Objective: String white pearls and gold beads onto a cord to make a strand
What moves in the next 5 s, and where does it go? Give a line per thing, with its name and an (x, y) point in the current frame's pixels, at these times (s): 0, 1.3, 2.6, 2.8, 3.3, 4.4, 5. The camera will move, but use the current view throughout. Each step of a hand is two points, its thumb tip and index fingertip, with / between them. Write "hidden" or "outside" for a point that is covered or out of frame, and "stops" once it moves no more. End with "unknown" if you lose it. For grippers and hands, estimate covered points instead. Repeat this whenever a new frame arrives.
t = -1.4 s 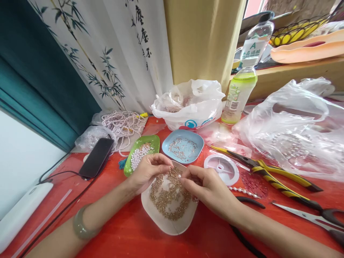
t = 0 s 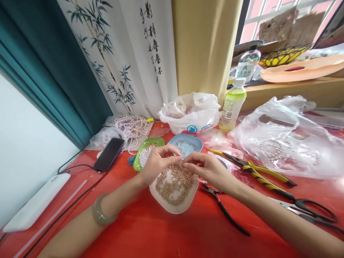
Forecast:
pearl and gold bead strand: (202, 181) (184, 201) (166, 186) (166, 185) (169, 180) (173, 179) (174, 182)
left hand: (182, 158)/(180, 159) (164, 162)/(161, 163) (138, 150)/(134, 151) (138, 149)/(134, 152) (140, 150)/(135, 154) (150, 154)/(144, 157) (152, 155)/(145, 159)
right hand: (185, 166)/(183, 170) (183, 193)/(177, 197) (181, 204)/(175, 210) (182, 202)/(178, 212) (189, 196)/(185, 201) (192, 199)/(192, 208) (186, 201)/(193, 217)

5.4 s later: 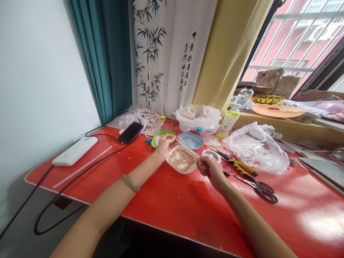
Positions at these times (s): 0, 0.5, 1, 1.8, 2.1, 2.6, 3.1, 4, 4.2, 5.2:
pearl and gold bead strand: (190, 153) (194, 153) (193, 152) (194, 155) (195, 157) (198, 158) (199, 158) (204, 176) (206, 181) (210, 186)
left hand: (176, 137)/(173, 138) (179, 139)/(176, 139) (179, 140)/(176, 140) (180, 141)/(178, 141) (181, 142)/(178, 142) (182, 143)/(180, 144) (184, 145)/(182, 145) (188, 149)/(185, 149) (189, 149)/(186, 150) (190, 151)/(188, 152)
right hand: (200, 161)/(206, 167) (203, 161)/(204, 164) (200, 161)/(201, 165) (199, 160)/(198, 165) (199, 159)/(196, 165) (200, 159)/(196, 164) (199, 159)/(195, 163) (199, 162)/(196, 165) (198, 160)/(195, 164) (199, 162)/(197, 167)

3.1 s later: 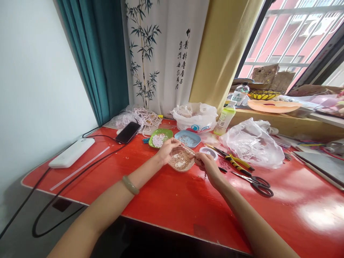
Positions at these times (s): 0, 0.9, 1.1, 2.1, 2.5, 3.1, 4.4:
pearl and gold bead strand: (195, 156) (201, 173) (202, 177) (206, 182) (208, 184) (211, 186) (216, 188)
left hand: (181, 143)/(178, 143) (184, 146)/(182, 147) (185, 147)/(182, 147) (187, 149)/(184, 149) (189, 149)/(185, 150) (191, 150)/(188, 152) (193, 153)/(191, 155)

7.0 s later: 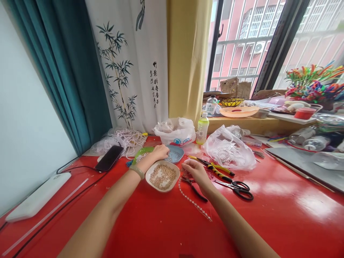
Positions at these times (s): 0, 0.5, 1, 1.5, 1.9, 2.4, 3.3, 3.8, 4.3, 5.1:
right hand: (182, 164)/(183, 169) (182, 164)/(183, 169) (181, 165)/(182, 169) (181, 165)/(182, 169) (176, 170)/(177, 175) (177, 171)/(178, 175) (175, 173)/(177, 177) (175, 173)/(177, 178) (175, 172)/(177, 177) (174, 170)/(176, 174)

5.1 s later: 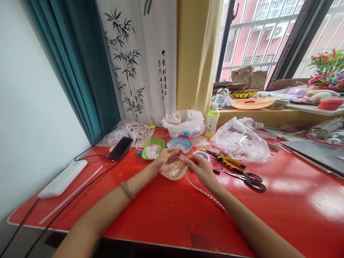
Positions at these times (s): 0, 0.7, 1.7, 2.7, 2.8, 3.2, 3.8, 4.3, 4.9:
pearl and gold bead strand: (203, 192) (202, 192) (202, 191) (191, 188) (191, 188) (191, 188) (190, 189) (190, 189) (195, 187)
right hand: (185, 160)/(187, 164) (186, 159)/(187, 163) (186, 160)/(187, 165) (179, 168)/(181, 171) (179, 168)/(181, 172) (180, 169)/(181, 172) (180, 169)/(181, 172) (180, 169)/(181, 172) (181, 162)/(181, 166)

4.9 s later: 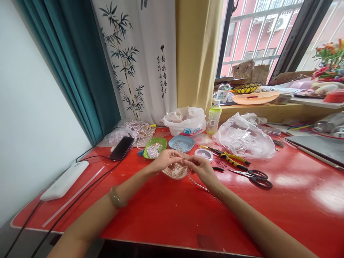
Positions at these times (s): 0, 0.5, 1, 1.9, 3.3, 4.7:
pearl and gold bead strand: (199, 186) (203, 187) (197, 191) (186, 192) (182, 190) (182, 189)
left hand: (184, 159)/(181, 159) (191, 167)/(188, 167) (189, 165)/(187, 165) (186, 163)/(187, 164) (183, 162)/(185, 165) (181, 159)/(185, 159)
right hand: (184, 161)/(184, 164) (190, 156)/(188, 159) (192, 153)/(190, 153) (196, 152)/(194, 150) (192, 163)/(190, 166) (187, 160)/(187, 164)

